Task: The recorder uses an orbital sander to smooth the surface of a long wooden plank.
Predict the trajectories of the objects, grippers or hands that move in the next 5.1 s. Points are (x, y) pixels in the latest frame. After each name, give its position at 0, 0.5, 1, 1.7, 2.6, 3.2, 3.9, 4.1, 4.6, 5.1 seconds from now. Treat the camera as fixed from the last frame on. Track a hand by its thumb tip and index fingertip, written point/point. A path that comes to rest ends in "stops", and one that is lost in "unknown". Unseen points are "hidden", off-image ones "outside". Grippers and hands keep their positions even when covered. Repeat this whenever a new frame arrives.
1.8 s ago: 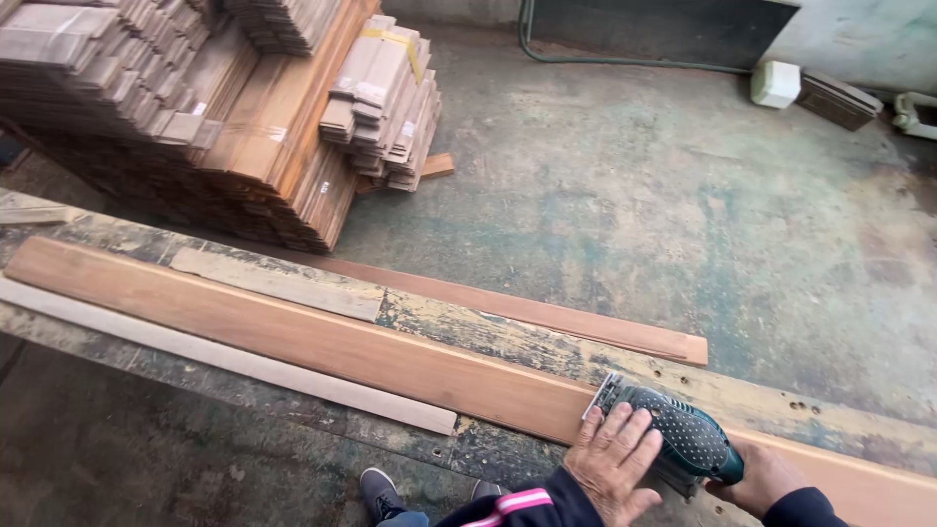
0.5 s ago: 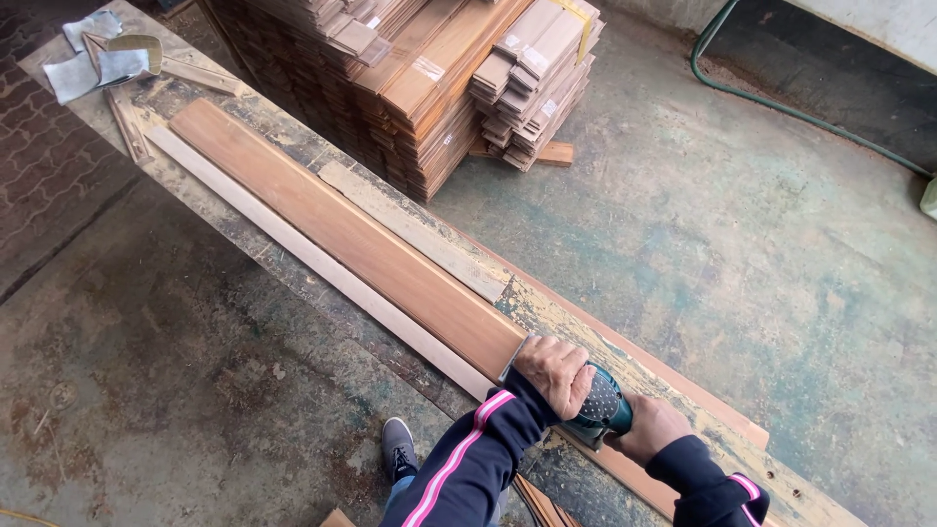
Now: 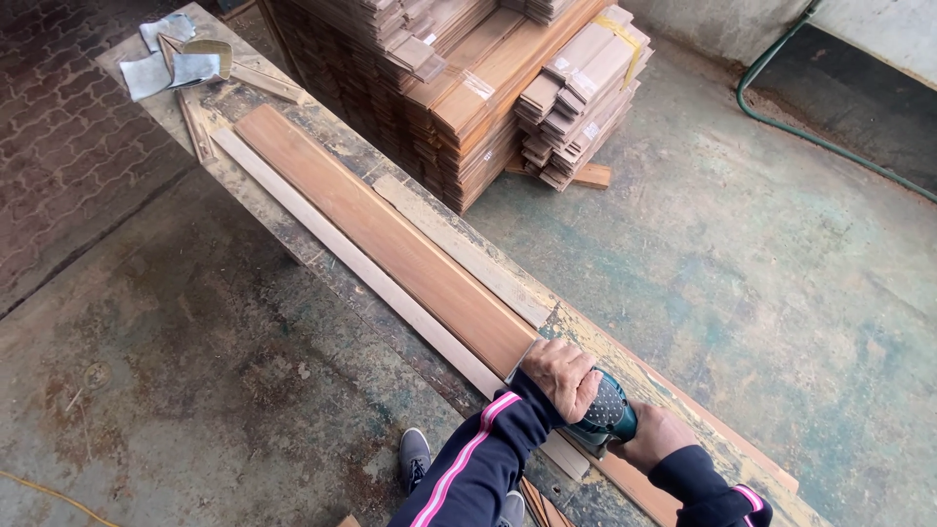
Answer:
teal orbital sander: (596, 405) (530, 367) (503, 336) (470, 306) (442, 282) (406, 253) (380, 234) (378, 231) (365, 223) (355, 215)
left hand: (597, 374)/(586, 368) (528, 331)/(519, 326) (497, 303)/(493, 297) (460, 267)/(456, 262) (438, 225)/(433, 239) (400, 200)/(394, 215) (376, 179)/(370, 196) (373, 178)/(368, 193) (360, 168)/(353, 185) (352, 162)/(346, 178)
right hand: (610, 446)/(615, 419) (546, 407)/(555, 380) (520, 379)/(530, 356) (488, 350)/(503, 335) (454, 316)/(467, 299) (417, 288)/(430, 271) (390, 266)/(406, 250) (387, 264)/(404, 248) (374, 258)/(392, 243) (364, 250)/(384, 233)

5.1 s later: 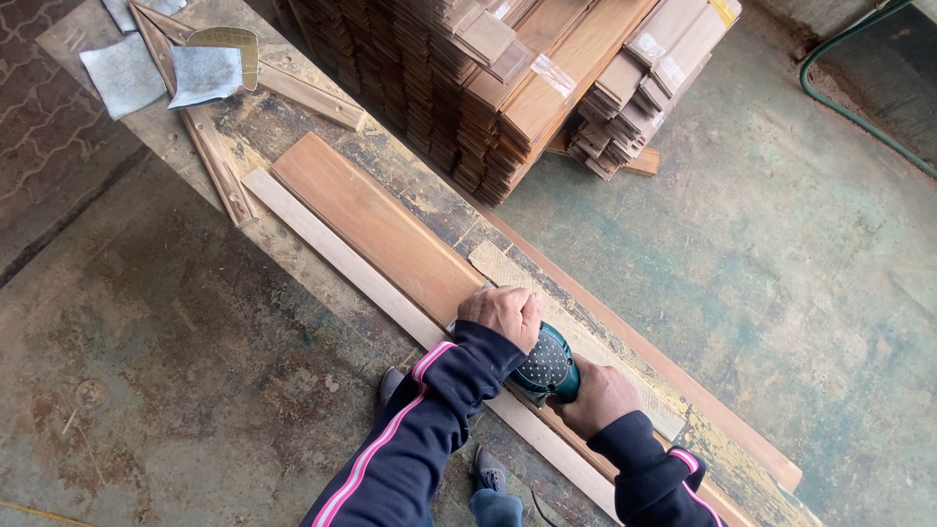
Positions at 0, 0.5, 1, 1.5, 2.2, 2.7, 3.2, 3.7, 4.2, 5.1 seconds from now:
teal orbital sander: (537, 360) (525, 350) (505, 333) (480, 314) (453, 283) (427, 255) (402, 234) (381, 212) (352, 182) (317, 216)
left hand: (538, 296)/(523, 310) (524, 285)/(508, 302) (503, 268)/(489, 283) (478, 248)/(465, 263) (452, 217)/(437, 236) (426, 190)/(413, 211) (399, 168)/(391, 190) (377, 142)/(369, 166) (347, 114)/(338, 139) (291, 167)/(293, 181)
right hand: (550, 403)/(561, 369) (538, 393)/(548, 359) (519, 375)/(529, 343) (494, 356)/(502, 318) (463, 325)/(475, 292) (437, 300)/(452, 273) (415, 280)/(429, 248) (397, 254)/(411, 232) (370, 224)/(383, 202) (359, 266)/(376, 248)

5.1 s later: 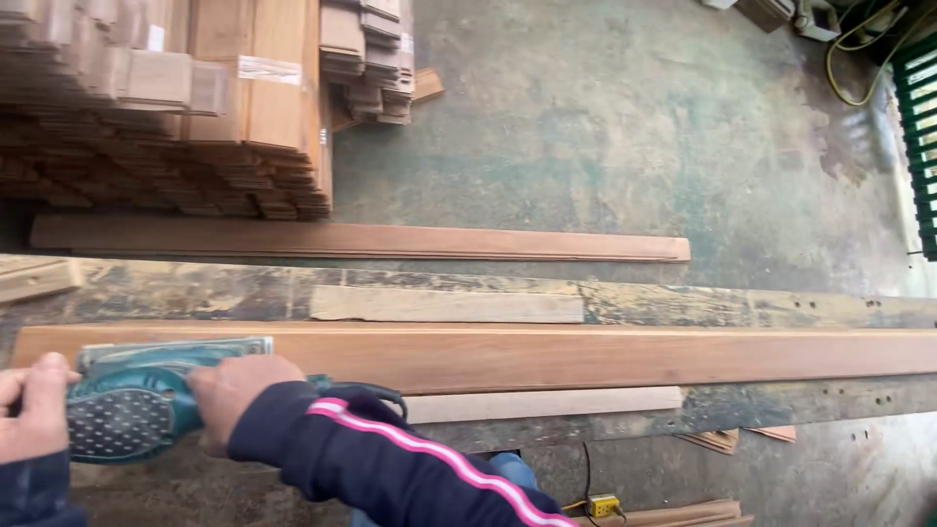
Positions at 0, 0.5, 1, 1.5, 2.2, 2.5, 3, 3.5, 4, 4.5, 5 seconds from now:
teal orbital sander: (129, 410) (662, 355) (725, 355) (710, 351) (663, 355) (640, 358) (606, 362) (568, 359) (529, 362) (492, 375) (438, 387)
left hand: (55, 380)/(76, 387) (652, 320)/(636, 326) (721, 324)/(711, 335) (690, 320)/(688, 337) (642, 321)/(637, 342) (615, 323)/(610, 338) (573, 327)/(570, 342) (531, 323)/(527, 336) (481, 325)/(480, 344) (440, 340)/(439, 357) (377, 351)/(379, 368)
right hand: (213, 430)/(218, 396) (701, 377)/(671, 343) (741, 377)/(732, 350) (722, 367)/(718, 344) (685, 373)/(678, 343) (660, 376)/(662, 346) (631, 383)/(626, 351) (600, 376)/(591, 345) (562, 385)/(554, 346) (535, 389)/(513, 351) (485, 402)/(464, 362)

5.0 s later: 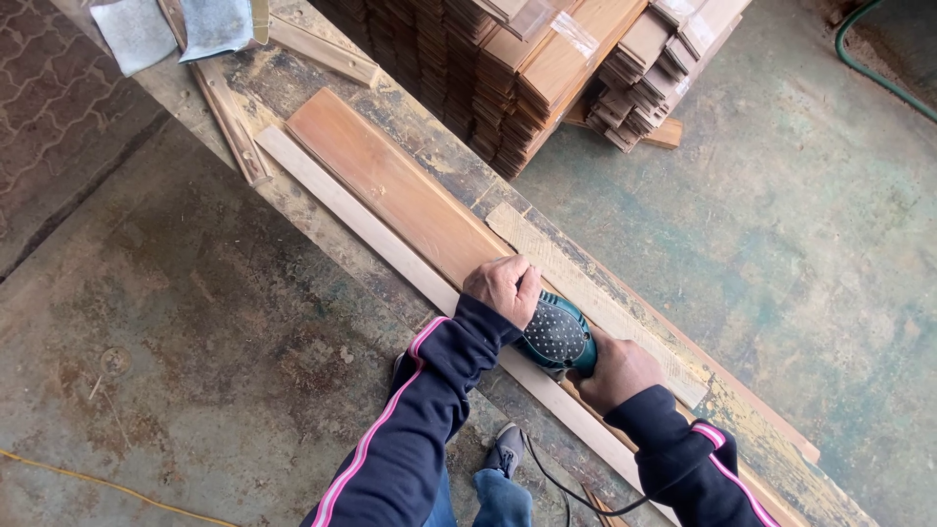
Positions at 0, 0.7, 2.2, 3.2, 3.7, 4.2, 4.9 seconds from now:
teal orbital sander: (549, 331) (490, 270) (409, 192) (337, 118) (315, 92) (394, 176) (792, 465)
left hand: (536, 264)/(524, 279) (475, 202)/(463, 221) (397, 123)/(384, 141) (326, 50)/(313, 69) (303, 30)/(299, 52) (390, 121)/(374, 136) (828, 426)/(776, 420)
right hand: (570, 375)/(575, 334) (517, 313)/(525, 290) (430, 236)/(447, 218) (364, 164)/(380, 147) (342, 142)/(355, 123) (420, 230)/(435, 211) (790, 511)/(801, 484)

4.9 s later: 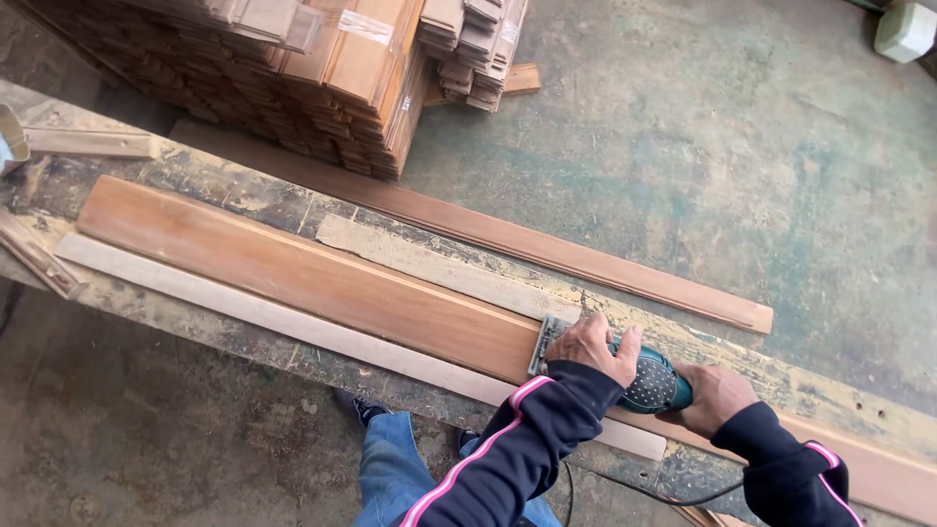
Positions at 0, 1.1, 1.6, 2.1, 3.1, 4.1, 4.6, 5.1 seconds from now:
teal orbital sander: (638, 376) (576, 370) (544, 363) (500, 339) (424, 312) (357, 290) (334, 279) (298, 257)
left hand: (639, 333)/(605, 343) (550, 317)/(544, 323) (513, 307)/(508, 316) (467, 281)/(463, 295) (391, 253)/(388, 268) (320, 230)/(318, 245) (296, 215)/(293, 233) (260, 194)/(259, 215)
right hand: (658, 416)/(665, 387) (604, 406)/(612, 375) (572, 399)/(578, 366) (529, 375)/(535, 343) (455, 348)/(462, 315) (386, 326)/(397, 295) (365, 314)/(375, 283) (331, 294)/(342, 268)

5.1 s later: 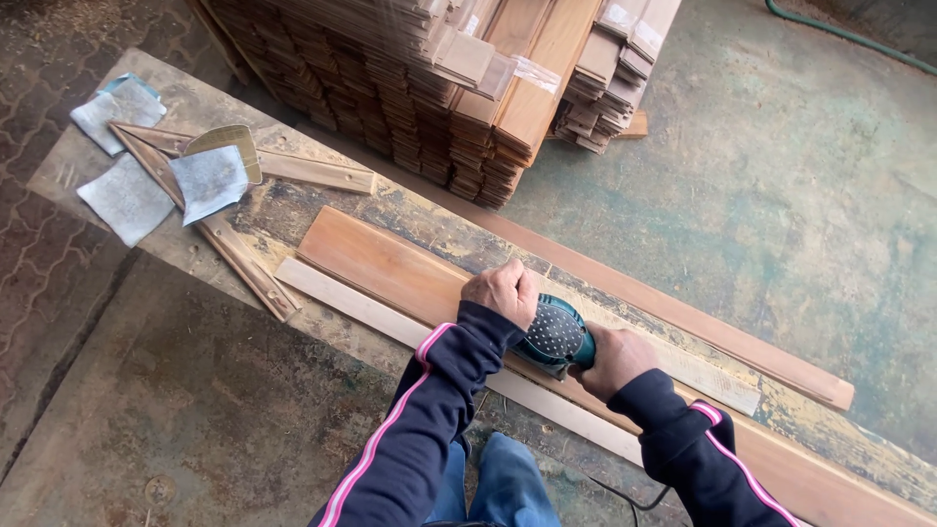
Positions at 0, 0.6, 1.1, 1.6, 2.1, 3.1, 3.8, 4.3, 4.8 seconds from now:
teal orbital sander: (549, 331) (505, 309) (444, 276) (389, 256) (364, 239) (643, 409) (876, 500) (852, 485) (805, 454)
left hand: (527, 269)/(518, 286) (479, 248)/(468, 267) (421, 217)/(412, 235) (365, 199)/(358, 215) (342, 183)/(335, 203) (641, 360)/(616, 364) (882, 455)/(858, 461) (855, 440)/(836, 444) (798, 406)/(782, 413)
right hand: (574, 370)/(580, 343) (527, 346)/(532, 319) (470, 312)/(480, 287) (416, 293)/(426, 272) (395, 272)/(400, 252) (687, 462)/(679, 427) outside/(883, 507) (854, 515)/(864, 492) (811, 486)/(817, 456)

